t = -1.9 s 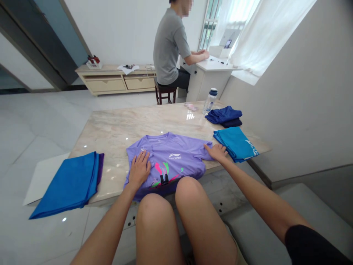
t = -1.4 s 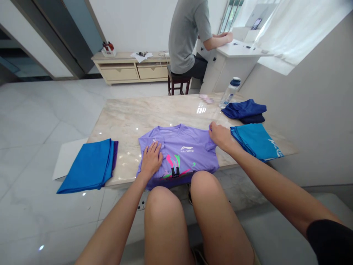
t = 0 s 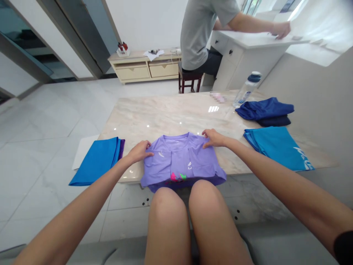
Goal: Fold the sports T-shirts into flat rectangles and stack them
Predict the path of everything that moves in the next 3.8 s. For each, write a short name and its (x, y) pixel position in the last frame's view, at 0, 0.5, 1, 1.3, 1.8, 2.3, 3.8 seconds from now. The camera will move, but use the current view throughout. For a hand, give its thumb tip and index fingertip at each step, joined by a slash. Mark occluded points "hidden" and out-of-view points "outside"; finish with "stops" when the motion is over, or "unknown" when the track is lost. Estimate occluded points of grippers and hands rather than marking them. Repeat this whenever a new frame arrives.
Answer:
lavender sports T-shirt: (182, 160) (183, 161) (174, 129) (176, 150) (177, 157) (176, 159) (176, 147)
left hand: (153, 155)/(151, 147) (151, 150)/(151, 145) (136, 86)/(129, 88) (135, 130)/(138, 128) (132, 159)/(139, 159) (152, 163)/(153, 155) (187, 159)/(188, 159)
right hand: (204, 148)/(201, 137) (202, 137)/(202, 135) (209, 79)/(207, 79) (211, 117)/(207, 116) (217, 156)/(210, 157) (201, 155)/(200, 147) (219, 137)/(213, 137)

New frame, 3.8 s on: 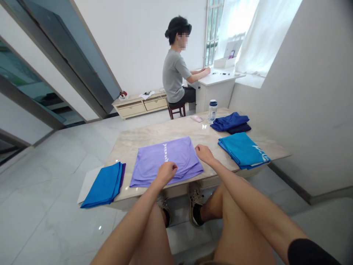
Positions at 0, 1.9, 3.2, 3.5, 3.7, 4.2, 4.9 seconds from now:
lavender sports T-shirt: (165, 160) (165, 169) (163, 169) (165, 169) (163, 172) (161, 168) (160, 150)
right hand: (196, 147)/(194, 148) (163, 145)/(164, 150) (176, 167)/(180, 169) unknown

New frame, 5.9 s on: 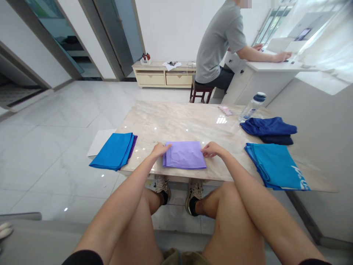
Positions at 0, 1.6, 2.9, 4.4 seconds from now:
lavender sports T-shirt: (184, 155) (114, 145) (114, 151) (114, 151)
left hand: (172, 145)/(167, 149) (103, 151)/(97, 156) (135, 177)/(140, 175) (175, 188)/(175, 179)
right hand: (199, 152)/(203, 154) (189, 140)/(189, 143) (190, 175)/(188, 175) (207, 180)/(196, 174)

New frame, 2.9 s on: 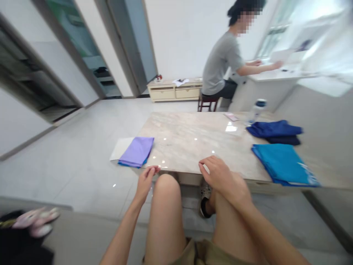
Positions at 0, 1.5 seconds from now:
left hand: (155, 167)/(158, 168) (188, 176)/(188, 171)
right hand: (199, 165)/(198, 166) (215, 170)/(205, 166)

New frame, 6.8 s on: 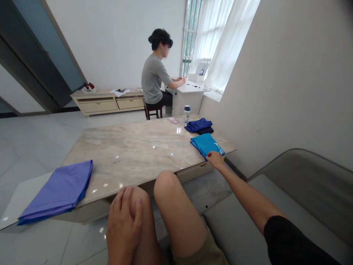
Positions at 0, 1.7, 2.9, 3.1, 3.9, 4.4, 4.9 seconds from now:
turquoise T-shirt with white lettering: (208, 145) (153, 153) (132, 103) (136, 100) (143, 145) (145, 144) (145, 151)
left hand: (137, 200)/(132, 187) (126, 132)/(124, 139) (71, 79)/(75, 76) (83, 111)/(88, 104) (130, 164)/(126, 158) (115, 169)/(115, 170) (117, 185)/(120, 181)
right hand: (207, 156)/(207, 156) (165, 111)/(164, 114) (164, 64)/(165, 68) (170, 97)/(171, 97) (169, 154)/(172, 149) (179, 145)/(177, 143) (176, 161)/(174, 159)

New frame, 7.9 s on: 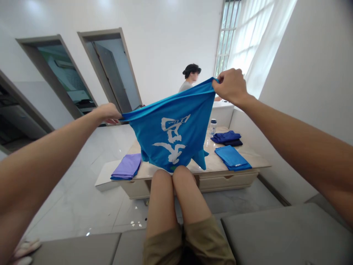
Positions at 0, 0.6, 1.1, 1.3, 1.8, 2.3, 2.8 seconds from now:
turquoise T-shirt with white lettering: (173, 129) (175, 137) (170, 127) (171, 132) (175, 145) (176, 155) (176, 156)
right hand: (212, 79)/(217, 88) (215, 98)/(216, 106) unknown

